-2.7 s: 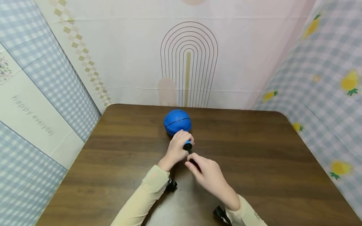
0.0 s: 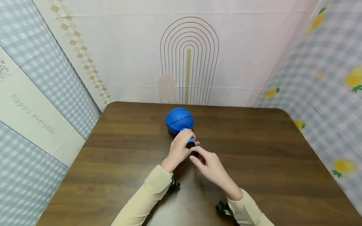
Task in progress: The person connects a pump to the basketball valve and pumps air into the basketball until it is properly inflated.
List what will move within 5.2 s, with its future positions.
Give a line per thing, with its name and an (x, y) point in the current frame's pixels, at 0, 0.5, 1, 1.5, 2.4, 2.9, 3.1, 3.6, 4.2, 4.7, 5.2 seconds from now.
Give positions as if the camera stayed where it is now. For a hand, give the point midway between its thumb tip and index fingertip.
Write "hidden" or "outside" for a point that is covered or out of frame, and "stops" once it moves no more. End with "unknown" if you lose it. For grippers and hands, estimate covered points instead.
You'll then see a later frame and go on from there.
blue hand pump with black handle: (189, 141) (188, 143) (189, 144) (187, 143) (186, 140) (188, 144) (187, 142) (185, 143) (186, 144) (187, 145) (188, 149)
left hand: (197, 141) (197, 144) (195, 146) (195, 144) (193, 141) (192, 146) (193, 143) (193, 146) (194, 145) (193, 148) (196, 151)
right hand: (191, 156) (188, 162) (189, 157) (188, 170) (188, 171) (188, 154) (188, 156) (185, 161) (187, 166) (187, 155) (189, 170)

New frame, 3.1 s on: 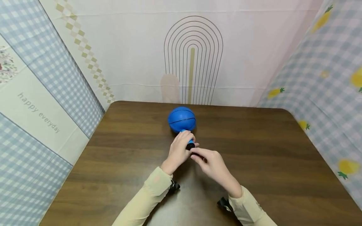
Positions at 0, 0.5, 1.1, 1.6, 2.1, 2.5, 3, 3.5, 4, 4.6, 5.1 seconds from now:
left hand: (196, 143) (196, 145) (197, 144) (196, 148) (199, 151) (197, 149) (199, 148) (198, 144) (197, 138) (201, 142) (198, 137)
right hand: (191, 155) (188, 160) (190, 166) (190, 155) (193, 170) (189, 163) (195, 163) (192, 163) (195, 163) (192, 155) (191, 170)

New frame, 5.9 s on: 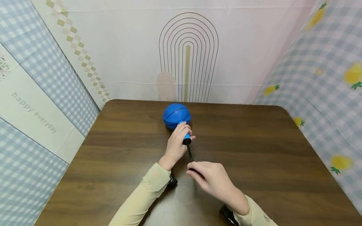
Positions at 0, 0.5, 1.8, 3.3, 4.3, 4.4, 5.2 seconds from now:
left hand: (194, 137) (194, 140) (195, 141) (189, 143) (189, 143) (189, 144) (192, 142)
right hand: (188, 170) (185, 152) (187, 167) (182, 153) (183, 153) (183, 152) (184, 165)

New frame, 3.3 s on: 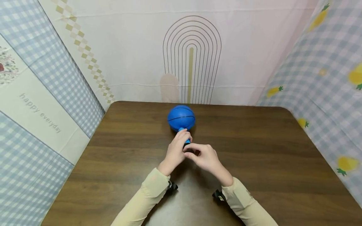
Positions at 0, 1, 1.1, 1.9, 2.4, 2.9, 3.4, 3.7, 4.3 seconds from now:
blue hand pump with black handle: (187, 141) (187, 141) (187, 141) (187, 140) (191, 142) (189, 139) (193, 144) (190, 141) (193, 144)
right hand: (185, 153) (186, 153) (186, 152) (187, 165) (190, 157) (193, 162) (193, 159) (194, 171) (193, 155)

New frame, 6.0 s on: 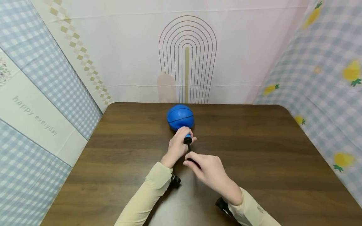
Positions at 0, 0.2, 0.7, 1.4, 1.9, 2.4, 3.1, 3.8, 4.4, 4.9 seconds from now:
small blue basketball: (180, 118) (181, 119) (183, 120) (180, 121) (182, 120) (181, 120) (181, 122) (177, 128) (174, 139) (177, 141)
blue hand pump with black handle: (187, 137) (187, 138) (190, 140) (186, 142) (188, 140) (188, 142) (192, 145) (199, 146) (206, 146) (211, 148)
left hand: (194, 138) (194, 140) (197, 141) (193, 144) (196, 141) (193, 146) (194, 144) (190, 138) (194, 140) (200, 143)
right hand: (186, 161) (184, 150) (189, 153) (186, 152) (187, 165) (185, 155) (195, 161) (213, 160) (221, 154) (221, 153)

